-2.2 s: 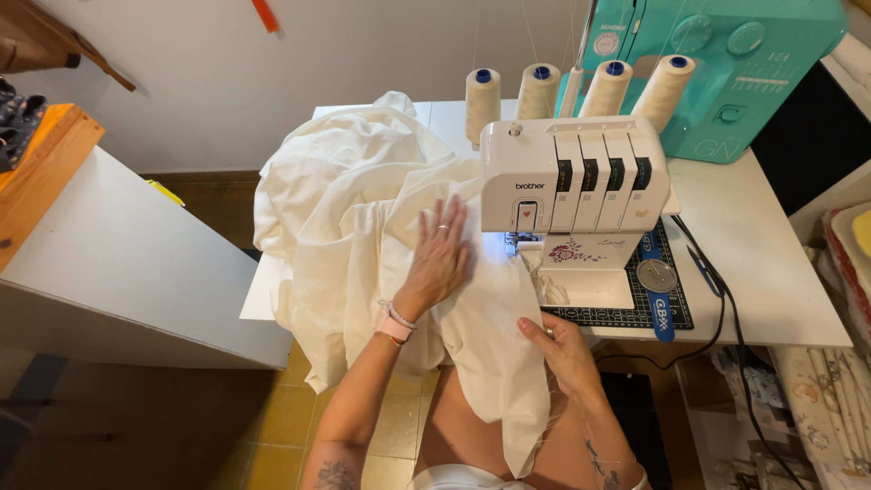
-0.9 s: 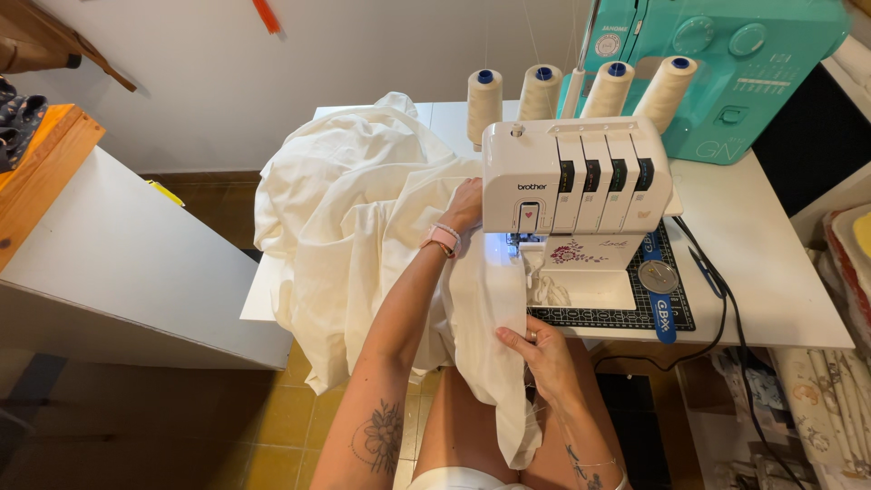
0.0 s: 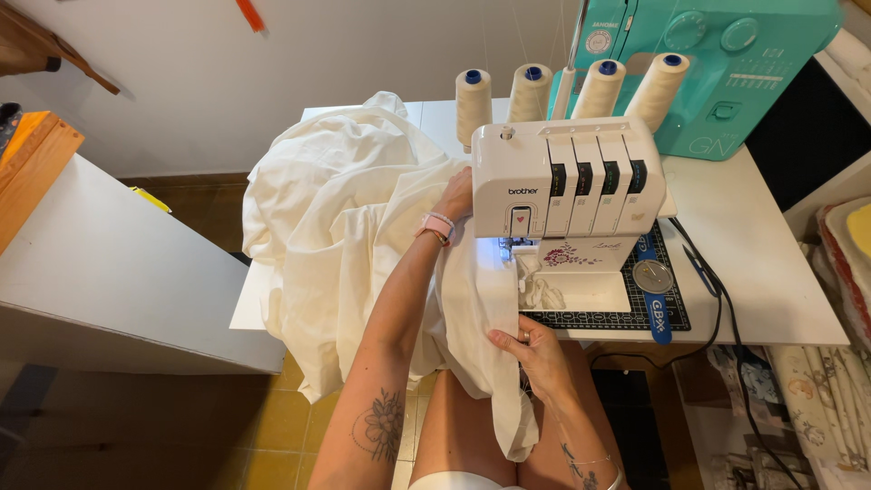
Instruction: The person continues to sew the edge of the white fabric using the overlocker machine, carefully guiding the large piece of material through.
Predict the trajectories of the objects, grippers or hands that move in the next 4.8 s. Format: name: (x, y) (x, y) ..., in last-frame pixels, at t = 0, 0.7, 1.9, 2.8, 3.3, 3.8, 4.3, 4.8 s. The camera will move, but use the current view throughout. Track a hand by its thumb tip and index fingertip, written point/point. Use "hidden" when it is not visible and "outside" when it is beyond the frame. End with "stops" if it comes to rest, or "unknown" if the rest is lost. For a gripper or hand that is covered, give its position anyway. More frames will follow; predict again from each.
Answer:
left hand: (493, 181)/(483, 186) (432, 248)/(426, 257) (493, 203)/(493, 184) (490, 186)/(484, 187) (490, 172)/(487, 170) (477, 158)/(477, 156) (435, 259)/(436, 246) (488, 255)/(492, 234)
right hand: (490, 334)/(488, 319) (489, 391)/(475, 385) (488, 388)/(493, 410) (504, 360)/(490, 365) (504, 337)/(493, 342) (510, 336)/(502, 344) (541, 377)/(531, 360) (502, 329)/(501, 321)

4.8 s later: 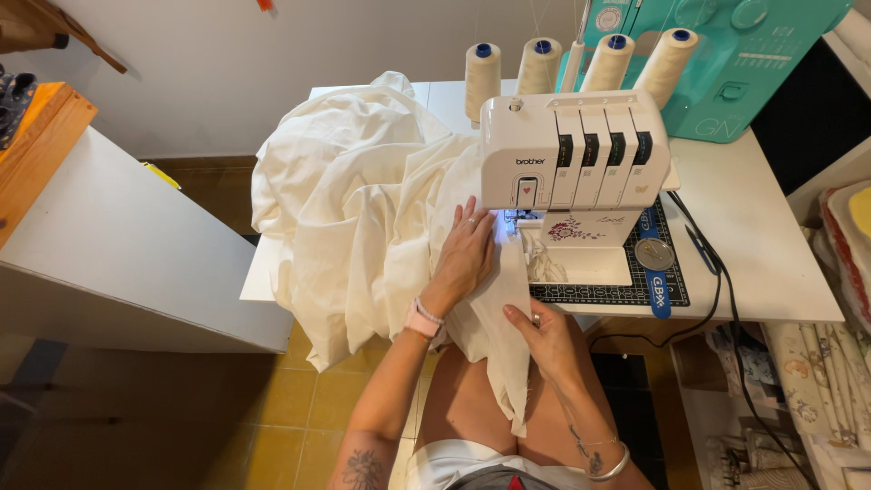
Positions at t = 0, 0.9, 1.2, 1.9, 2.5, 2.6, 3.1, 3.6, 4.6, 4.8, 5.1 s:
left hand: (492, 235)/(497, 214) (500, 177)/(502, 172) (504, 169)/(505, 164) (475, 177)/(473, 174) (506, 129)/(503, 127) (506, 129)/(502, 128) (470, 147)/(458, 141) (412, 244)/(407, 237) (497, 183)/(495, 169) stops
right hand: (505, 307)/(505, 299) (518, 301)/(504, 300) (521, 294)/(509, 290) (520, 271)/(510, 272) (520, 273)/(512, 277) (521, 271)/(512, 275) (508, 309)/(501, 306) (502, 349)/(489, 346) (509, 351)/(504, 363) (509, 353)/(500, 356) (512, 346)/(505, 355)

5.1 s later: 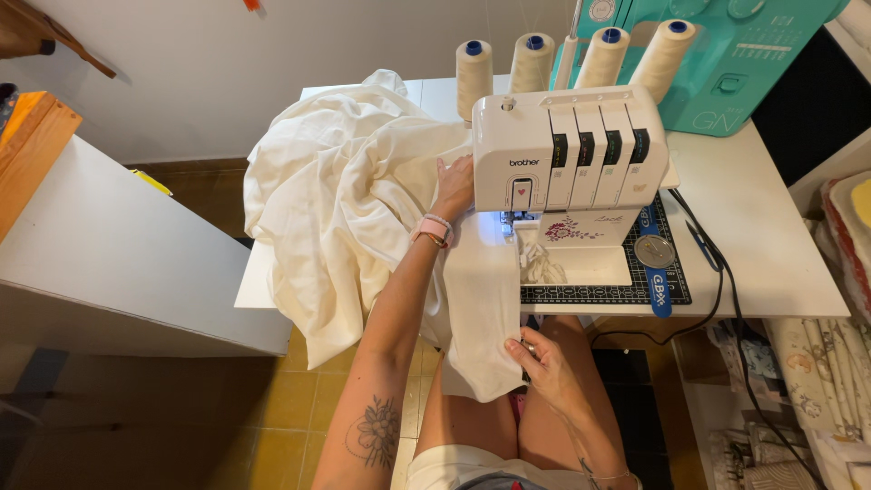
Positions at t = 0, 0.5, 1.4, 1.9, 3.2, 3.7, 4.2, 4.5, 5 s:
large white fabric: (374, 216) (370, 214) (374, 201) (374, 200) (377, 208) (376, 208) (375, 205) (375, 201) (378, 197)
left hand: (489, 172)/(486, 166) (486, 160)/(480, 160) (489, 133)/(487, 131) (487, 126)/(489, 121) (485, 164)/(494, 166) (484, 164)/(481, 168) (487, 156)/(481, 159) (489, 149)/(481, 150) (487, 136)/(484, 133)
right hand: (508, 341)/(501, 350) (506, 323)/(495, 323) (511, 274)/(504, 267) (514, 260)/(506, 264) (509, 330)/(496, 330) (513, 321)/(499, 328) (514, 303)/(501, 310) (516, 290)/(502, 288) (519, 270)/(511, 270)

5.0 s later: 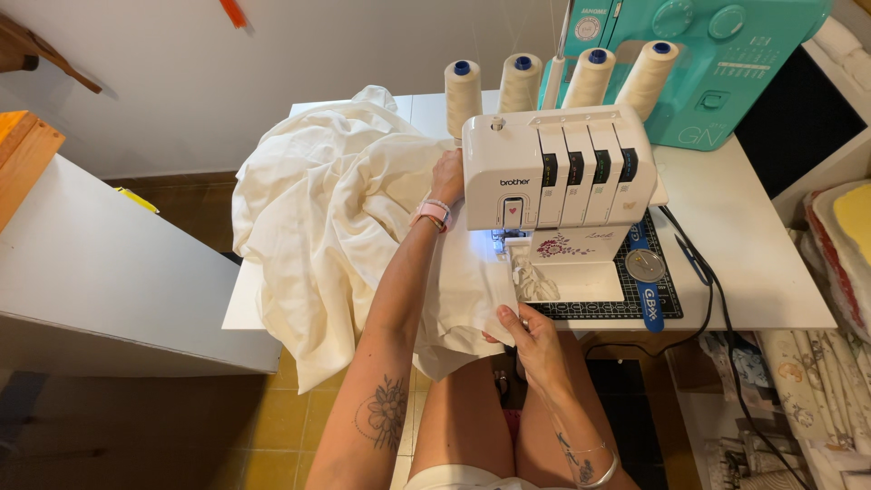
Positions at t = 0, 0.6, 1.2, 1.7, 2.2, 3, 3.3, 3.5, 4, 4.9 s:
left hand: (469, 165)/(466, 162) (478, 152)/(475, 138) (470, 157)/(476, 131) (482, 252)/(480, 221) (481, 251)/(480, 224) (478, 244)/(477, 205) (482, 240)/(478, 199) (480, 239)/(477, 198) (475, 233)/(472, 190) (482, 215)/(479, 180)
right hand: (502, 308)/(495, 307) (498, 289)/(490, 293) (497, 293)/(493, 303) (501, 304)/(494, 311) (502, 303)/(495, 310) (500, 291)/(494, 299) (502, 283)/(495, 294) (504, 279)/(496, 295) (511, 273)/(508, 297) (476, 291)/(485, 267)

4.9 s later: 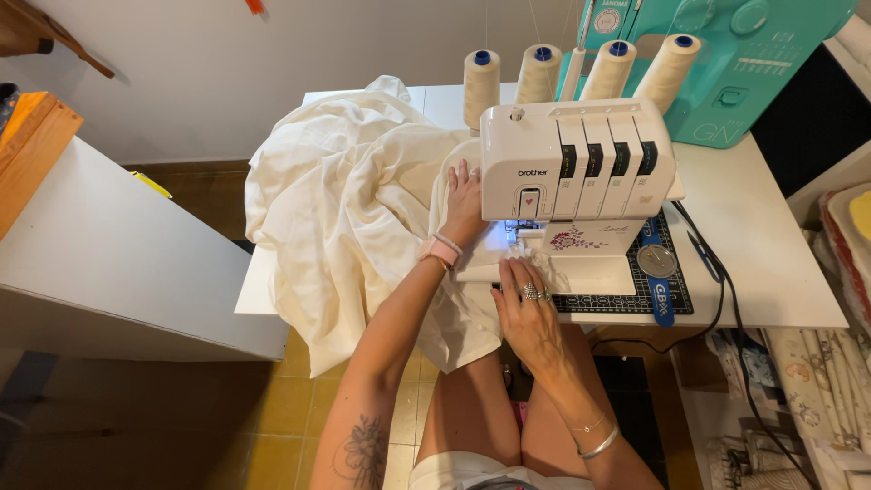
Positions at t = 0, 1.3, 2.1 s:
left hand: (496, 209)/(494, 174) (495, 188)/(494, 188) (490, 174)/(494, 176)
right hand: (492, 286)/(502, 262) (489, 279)/(506, 252) (499, 270)/(525, 242)

